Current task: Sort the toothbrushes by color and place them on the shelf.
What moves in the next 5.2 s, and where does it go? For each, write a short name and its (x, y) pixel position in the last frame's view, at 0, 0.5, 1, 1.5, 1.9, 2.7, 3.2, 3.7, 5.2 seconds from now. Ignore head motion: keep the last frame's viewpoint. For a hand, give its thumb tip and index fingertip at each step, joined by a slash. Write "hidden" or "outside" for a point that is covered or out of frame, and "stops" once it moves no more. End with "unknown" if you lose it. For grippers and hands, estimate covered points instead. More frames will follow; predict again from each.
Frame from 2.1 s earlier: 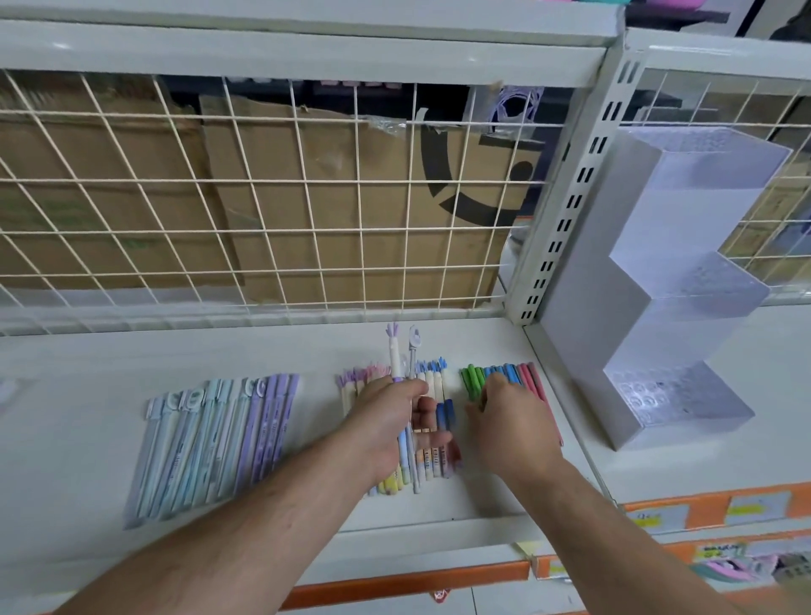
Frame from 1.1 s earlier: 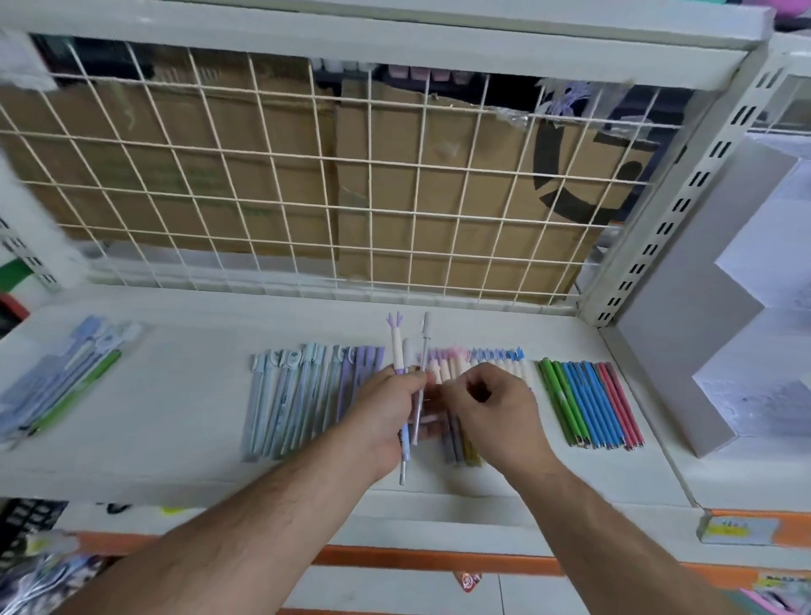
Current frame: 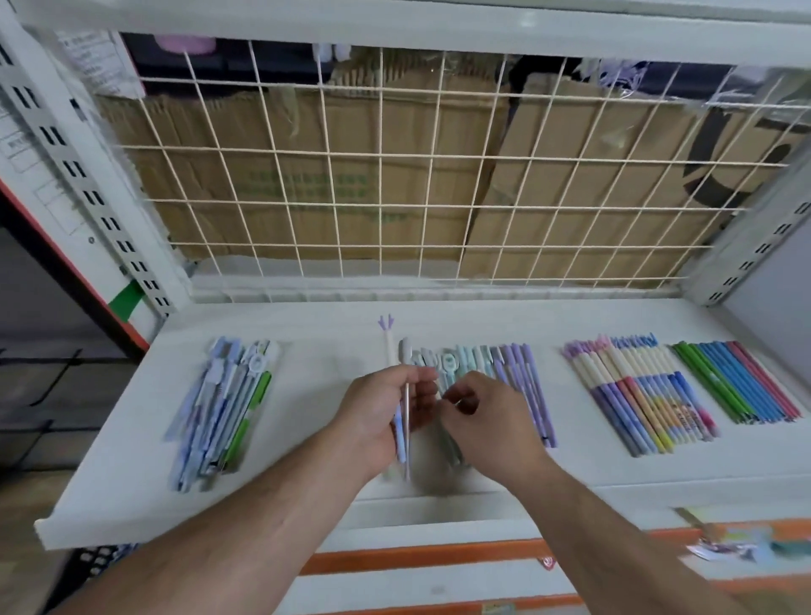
white and purple pen with crown top: (394, 387) (454, 388) (408, 391) (472, 374) (583, 393) (603, 381) hidden hidden hidden
slim gray pen: (407, 408) (495, 395) (453, 393) hidden hidden hidden hidden hidden hidden
bright green pen: (246, 420) (246, 420) (246, 420) (246, 420) (246, 420) (246, 420) (246, 420) hidden (350, 401)
left hand: (433, 381)/(441, 382) (490, 373)/(498, 376) (408, 370)/(434, 381) (484, 374)/(489, 377) (557, 385)/(552, 374) (573, 406)/(565, 388) (446, 413)/(437, 384) (285, 415)/(254, 391) (343, 390)/(336, 402)
right hand: (440, 402)/(446, 406) (497, 404)/(495, 391) (455, 395)/(458, 385) (484, 390)/(487, 395) (581, 399)/(581, 383) (605, 390)/(607, 389) (463, 410)/(463, 388) (339, 415)/(339, 387) (363, 412)/(368, 395)

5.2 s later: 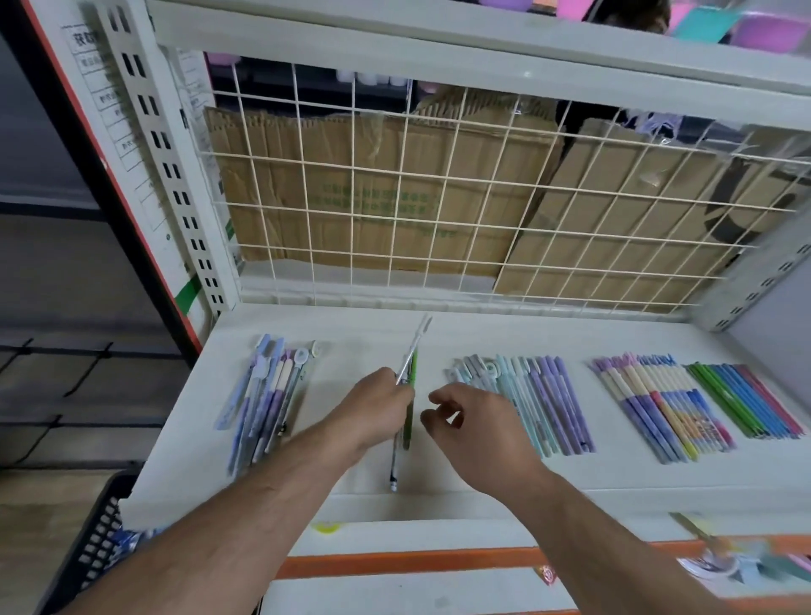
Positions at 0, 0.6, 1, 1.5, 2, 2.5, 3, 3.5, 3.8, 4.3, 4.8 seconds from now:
bright green pen: (411, 399) (571, 397) (697, 398) (729, 389) (723, 393) (716, 397) stops
gray pen with black tip: (398, 425) (556, 426) (686, 429) (715, 419) (714, 416) (705, 417) (642, 415) (515, 402) (504, 410) hidden hidden
slim white pen: (407, 368) (553, 374) (674, 379) (702, 369) (703, 367) (690, 367) (617, 364) (470, 367) (463, 369) (527, 385) (502, 402)
left hand: (404, 389)/(398, 399) (560, 391)/(565, 401) (684, 400)/(694, 406) (715, 386)/(721, 392) (713, 383)/(720, 389) (700, 383)/(705, 389) (625, 380)/(635, 385) (471, 381)/(477, 388) (465, 390)/(474, 395) (536, 417)/(526, 421) (498, 406)/(489, 394)
right hand: (425, 409)/(427, 395) (568, 411)/(568, 403) (710, 419)/(696, 400) (753, 408)/(744, 408) (742, 404)/(759, 417) (722, 397)/(736, 407) (639, 421)/(657, 413) (517, 412)/(517, 397) (509, 401)/(514, 400) (528, 395)/(528, 395) (509, 389)/(508, 386)

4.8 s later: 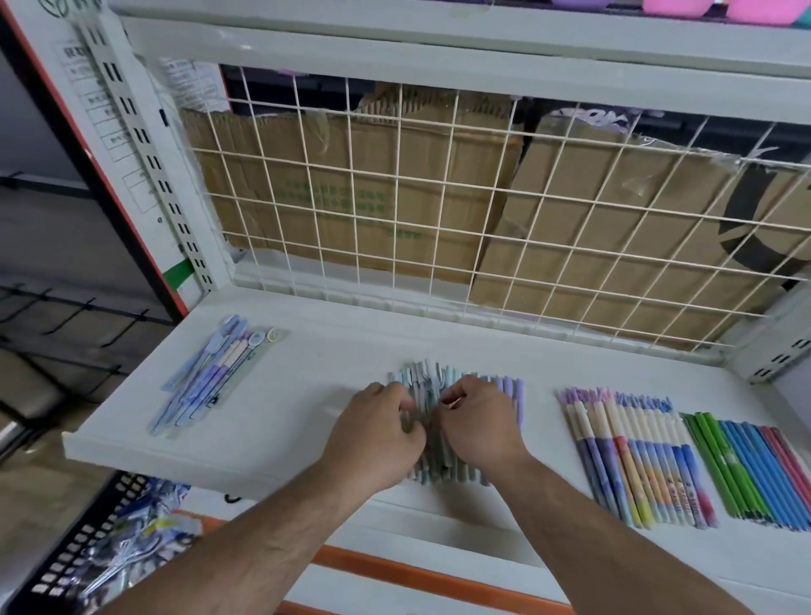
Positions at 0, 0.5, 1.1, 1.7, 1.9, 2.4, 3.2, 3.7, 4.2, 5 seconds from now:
white and purple pen with crown top: hidden hidden hidden (235, 367) (244, 365) (299, 367) (484, 440) (605, 466) (599, 443) (588, 440)
pale green pen: (243, 369) (243, 369) (243, 369) (256, 361) (269, 360) (304, 360) (477, 410) (545, 427) (543, 417) (543, 424)
pale blue pen with round clip: hidden hidden hidden (248, 379) (262, 378) (285, 384) (472, 432) (544, 442) (537, 436) (531, 440)
left hand: (417, 418)/(414, 405) (404, 430)/(397, 410) (265, 395)/(249, 377) (240, 384)/(241, 370) (245, 383)/(272, 341) (300, 369)/(301, 380) (501, 415)/(508, 436) (568, 427)/(582, 451) (557, 424)/(562, 445) (546, 401)/(544, 443)
right hand: (442, 404)/(441, 400) (435, 430)/(445, 410) (306, 393)/(318, 370) (294, 372)/(305, 355) (298, 373)/(308, 357) (319, 395)/(326, 386) (491, 444)/(499, 450) (598, 452)/(613, 453) (603, 433)/(608, 433) (568, 456)/(566, 457)

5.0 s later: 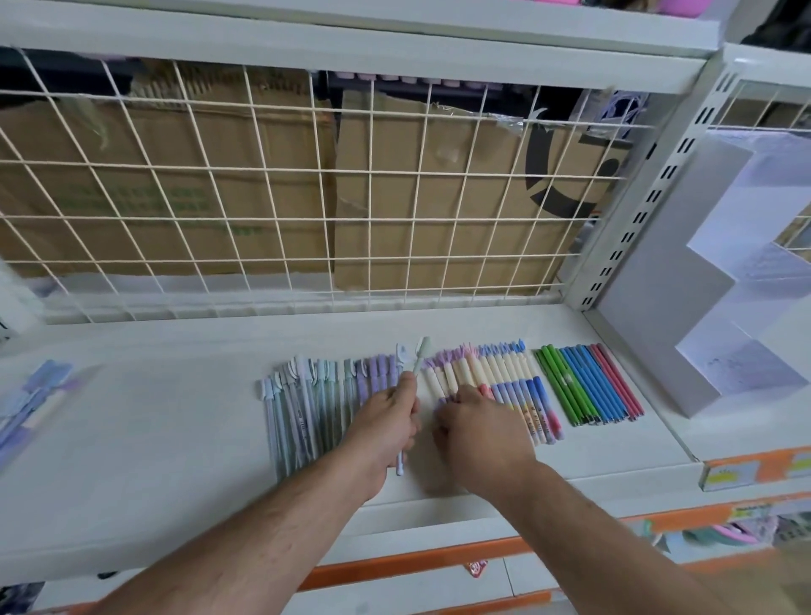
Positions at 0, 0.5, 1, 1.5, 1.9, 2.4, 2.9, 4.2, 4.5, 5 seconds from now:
pale green pen: (408, 393) (396, 389) (397, 396) (339, 391) (326, 413) hidden hidden hidden hidden hidden
pale blue pen with round clip: (400, 411) (390, 407) (383, 420) (284, 410) (269, 419) (303, 407) (311, 413) hidden hidden hidden
white and purple pen with crown top: hidden hidden hidden hidden hidden hidden hidden hidden (23, 435) (71, 424)
slim blue pen: hidden hidden hidden hidden hidden hidden hidden (21, 429) (39, 423) (65, 417)
left hand: (409, 371)/(412, 410) (395, 371)/(404, 410) (395, 386)/(404, 427) (286, 380)/(303, 404) (271, 398)/(287, 404) (317, 394)/(298, 414) (279, 415)/(283, 400) (15, 437)/(6, 422) (30, 430)/(26, 409) (28, 458)/(51, 431)
right hand: (438, 415)/(440, 416) (434, 400)/(432, 409) (409, 395)/(396, 404) (342, 390)/(344, 401) (327, 401)/(328, 406) (307, 414)/(315, 405) (311, 412)/(318, 398) (75, 437)/(88, 413) (80, 433)/(92, 412) (100, 435)/(107, 420)

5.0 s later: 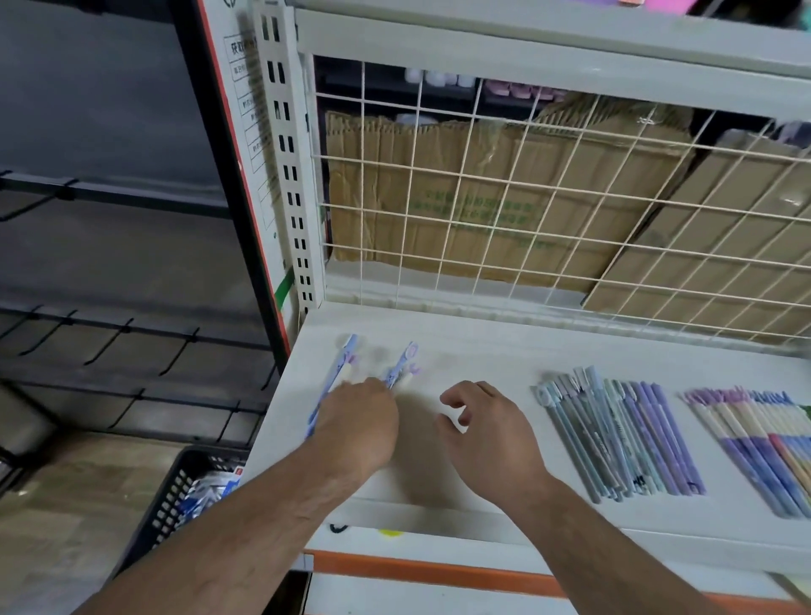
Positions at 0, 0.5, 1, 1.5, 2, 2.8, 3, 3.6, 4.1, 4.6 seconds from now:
white and purple pen with crown top: (387, 396) (505, 385) (674, 419) (778, 453) (769, 446) hidden hidden hidden hidden hidden
slim gray pen: hidden (513, 395) (612, 425) (709, 453) (711, 441) (665, 433) (617, 428) (587, 428) hidden hidden
pale lavender pen with round clip: (380, 396) (499, 400) (671, 435) (700, 460) (705, 456) (662, 453) (604, 447) (550, 445) (577, 431) (577, 428)
slim blue pen: (381, 388) (496, 382) (661, 416) (691, 429) (689, 418) (640, 409) (584, 407) (529, 408) (544, 416) (529, 421)
left hand: (360, 419)/(367, 398) (504, 399)/(498, 413) (704, 452)/(681, 447) (704, 450)/(718, 451) (711, 428)/(714, 435) (675, 429)/(665, 429) (610, 420)/(614, 426) (550, 420)/(554, 423) (550, 416)/(567, 428) (530, 415)/(536, 437)
right hand: (442, 413)/(441, 400) (519, 399)/(520, 416) (664, 430)/(679, 458) (773, 440)/(788, 455) (760, 427)/(782, 437) (665, 445)/(666, 436) (620, 439)/(621, 426) (592, 430)/(592, 430) (573, 439)/(580, 425) (576, 426)/(584, 421)

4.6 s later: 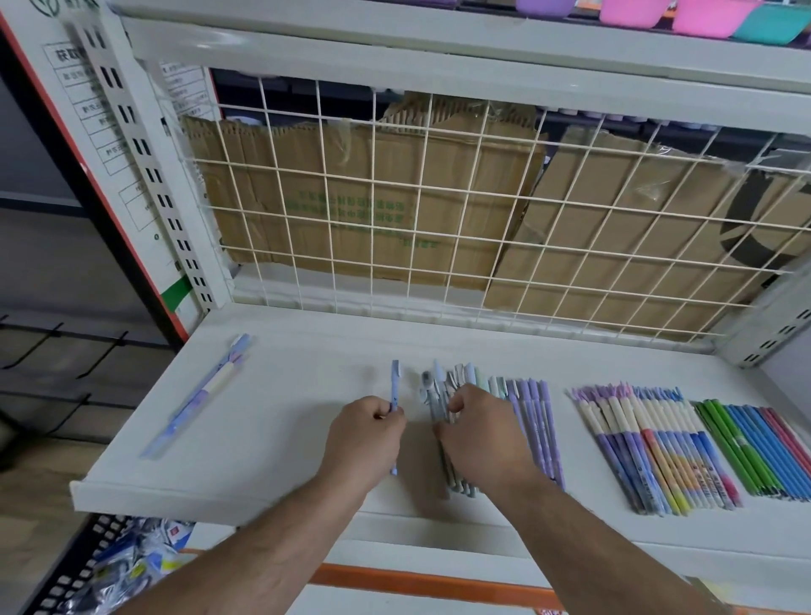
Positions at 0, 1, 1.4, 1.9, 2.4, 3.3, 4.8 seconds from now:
slim blue pen: (394, 417) (411, 420) (418, 421) (418, 421) (418, 421) hidden hidden
periwinkle pen with round clip: (196, 394) (196, 394) (203, 382) (219, 394) (309, 403) (420, 428) (430, 441)
white and purple pen with crown top: (203, 397) (203, 397) (208, 391) (224, 400) (301, 401) (388, 429) (621, 447)
left hand: (394, 411)/(392, 433) (328, 418)/(323, 393) (208, 393)/(201, 381) (212, 395)/(197, 397) (296, 405)/(298, 416) (391, 426)/(397, 417) (577, 451)/(579, 439)
right hand: (446, 423)/(451, 418) (376, 421)/(382, 398) (309, 411)/(319, 392) (304, 407)/(312, 389) (337, 422)/(342, 410) (426, 453)/(427, 431) (628, 469)/(631, 463)

